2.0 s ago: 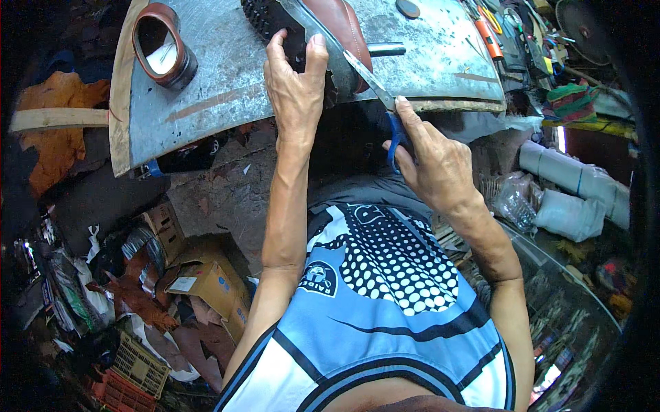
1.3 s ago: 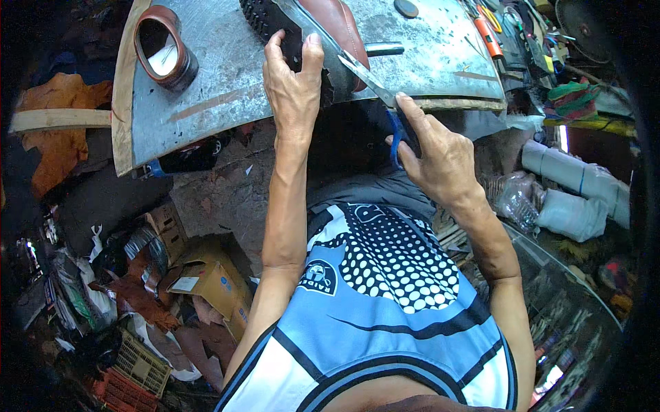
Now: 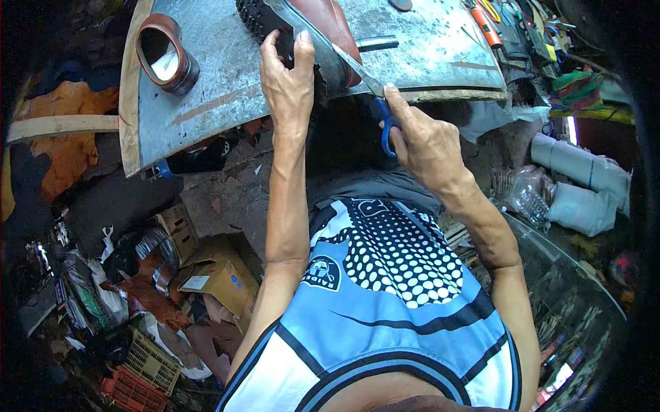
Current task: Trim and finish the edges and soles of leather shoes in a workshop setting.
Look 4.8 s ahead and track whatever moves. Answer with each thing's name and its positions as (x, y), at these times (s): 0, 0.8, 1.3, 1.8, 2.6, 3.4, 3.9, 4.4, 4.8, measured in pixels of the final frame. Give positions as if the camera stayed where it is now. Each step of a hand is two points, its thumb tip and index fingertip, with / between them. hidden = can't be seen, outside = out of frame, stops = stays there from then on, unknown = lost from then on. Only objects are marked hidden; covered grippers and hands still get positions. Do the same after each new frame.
brown leather shoe with black sole: (308, 22) (290, 29) outside hidden hidden hidden hidden hidden hidden
blue-handled scissors: (378, 91) (474, 46) (473, 38) stops
black lighter: (377, 44) (377, 44) (363, 41) hidden hidden hidden hidden hidden hidden
left hand: (305, 39)/(277, 38) (277, 38)/(265, 40) outside unknown
right hand: (390, 129)/(391, 87) (444, 49)/(438, 25) (376, 44)/(365, 31) outside unknown

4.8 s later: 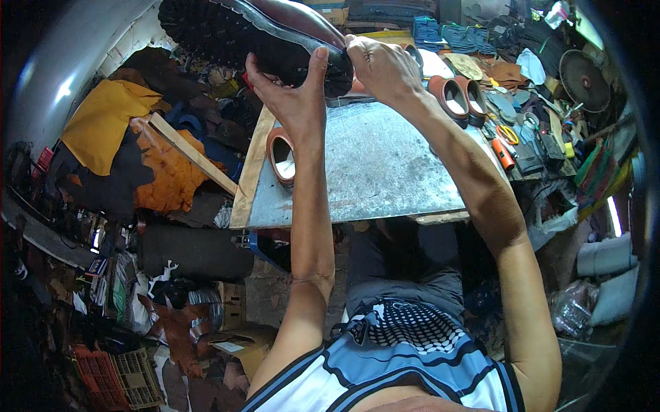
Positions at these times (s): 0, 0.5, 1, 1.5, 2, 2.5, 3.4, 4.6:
brown leather shoe with black sole: (259, 35) (259, 35) (261, 35) (261, 35) (267, 46) (273, 46) (268, 43) (270, 42)
right hand: (349, 41)/(353, 52) (352, 44)/(357, 57) (352, 45)/(358, 57) (350, 45)/(359, 56) (337, 58)/(353, 54) (354, 61)/(356, 56) (354, 53)/(352, 52) (354, 50)/(355, 56)

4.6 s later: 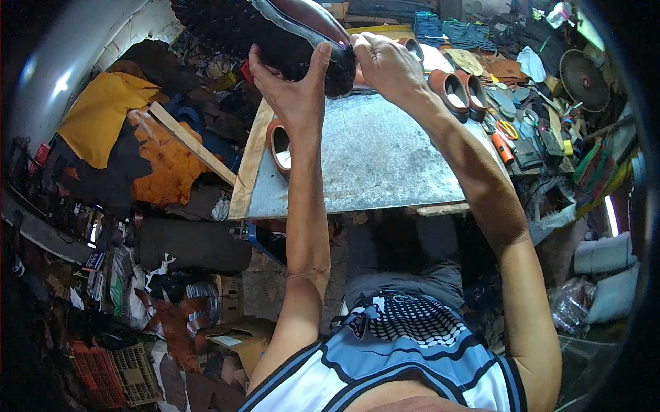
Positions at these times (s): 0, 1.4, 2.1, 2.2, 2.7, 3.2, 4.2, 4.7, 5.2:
brown leather shoe with black sole: (270, 30) (284, 47) (287, 42) (287, 41) (284, 43) (323, 102) (375, 151) stops
black lighter: hidden (381, 68) hidden hidden hidden hidden (442, 168) stops
metal craft knife with brass collar: hidden hidden hidden hidden hidden hidden (526, 117) (406, 181) (400, 180)
left hand: (328, 49)/(257, 50) (330, 60)/(269, 61) (336, 58)/(271, 57) (336, 57)/(272, 57) (331, 60)/(267, 59) (328, 125)/(301, 108) (363, 154)/(353, 153) (364, 153)/(355, 148) (367, 154)/(356, 148)
right hand: (355, 39)/(356, 46) (380, 58)/(377, 68) (370, 57)/(369, 64) (370, 56)/(368, 64) (369, 56)/(366, 67) (417, 149)/(419, 145) (526, 124)/(523, 117) (406, 191)/(406, 169) (400, 190)/(399, 166)

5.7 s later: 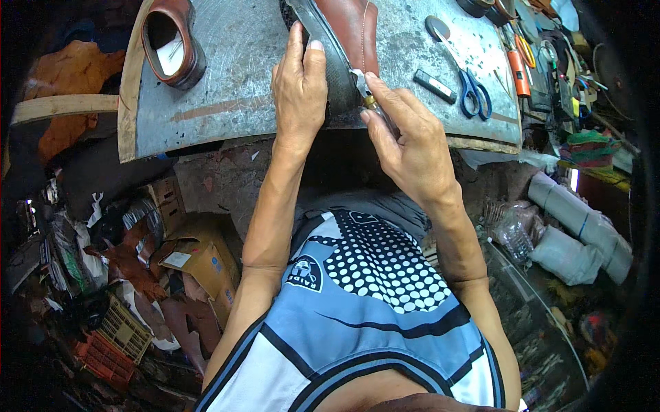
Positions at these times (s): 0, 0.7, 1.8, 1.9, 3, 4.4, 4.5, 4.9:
metal craft knife with brass collar: (370, 102) (372, 106) (365, 104) (367, 105) (398, 103) (374, 97) stops
left hand: (316, 48)/(300, 29) (317, 48)/(301, 28) (317, 46)/(300, 27) (317, 47)/(300, 28) (365, 75)/(307, 29) (338, 54)/(310, 34) stops
right hand: (370, 119)/(371, 80) (376, 122)/(373, 80) (367, 126)/(369, 88) (369, 126)/(370, 87) (390, 124)/(405, 82) (374, 112)/(378, 76) unknown

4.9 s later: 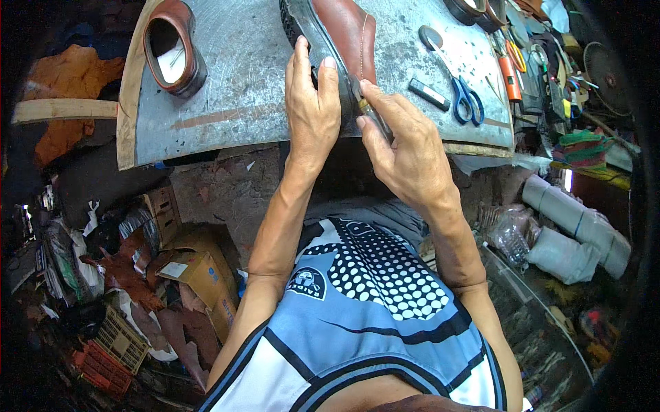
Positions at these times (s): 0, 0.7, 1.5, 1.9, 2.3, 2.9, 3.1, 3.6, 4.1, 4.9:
brown leather shoe with black sole: (332, 47) (333, 48) (332, 44) (332, 45) (334, 47) (334, 48) (335, 50) (335, 48) (339, 40) (322, 35)
metal craft knife with brass collar: (366, 106) (372, 104) (386, 101) (382, 101) (379, 103) (369, 109) (370, 112) (368, 110) (415, 103) hidden
left hand: (329, 63)/(303, 44) (327, 62)/(304, 44) (350, 68)/(301, 33) (330, 49)/(300, 34) (359, 113)/(305, 45) (360, 116)/(307, 48) (361, 116)/(307, 49) (359, 114)/(309, 47) (366, 112)/(313, 47) (304, 33)/(297, 42)
right hand: (366, 123)/(369, 86) (371, 115)/(368, 83) (383, 106)/(382, 75) (378, 112)/(382, 78) (378, 118)/(380, 84) (371, 126)/(371, 90) (373, 127)/(374, 91) (368, 127)/(370, 93) (414, 119)/(425, 83) (490, 62)/(486, 56)

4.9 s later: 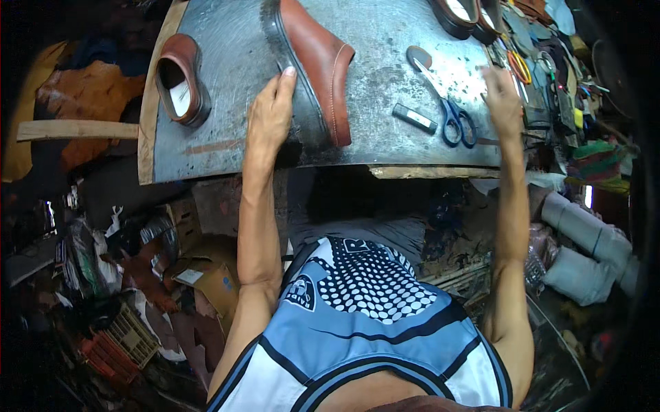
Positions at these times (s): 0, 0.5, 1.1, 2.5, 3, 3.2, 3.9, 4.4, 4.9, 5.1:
brown leather shoe with black sole: (309, 67) (289, 65) (242, 7) hidden outside outside outside outside outside outside
black lighter: (415, 118) (415, 118) (403, 86) hidden hidden hidden (358, 32) (363, 46) (363, 41) (371, 40)
left hand: (289, 69)/(290, 74) (278, 69)/(301, 67) (266, 18)/(211, 11) unknown
right hand: (482, 75)/(479, 70) (317, 104)/(311, 97) (407, 94)/(410, 83) outside outside outside (330, 30)/(329, 11) (340, 46)/(336, 27) (338, 44)/(337, 38) (347, 48)/(342, 30)

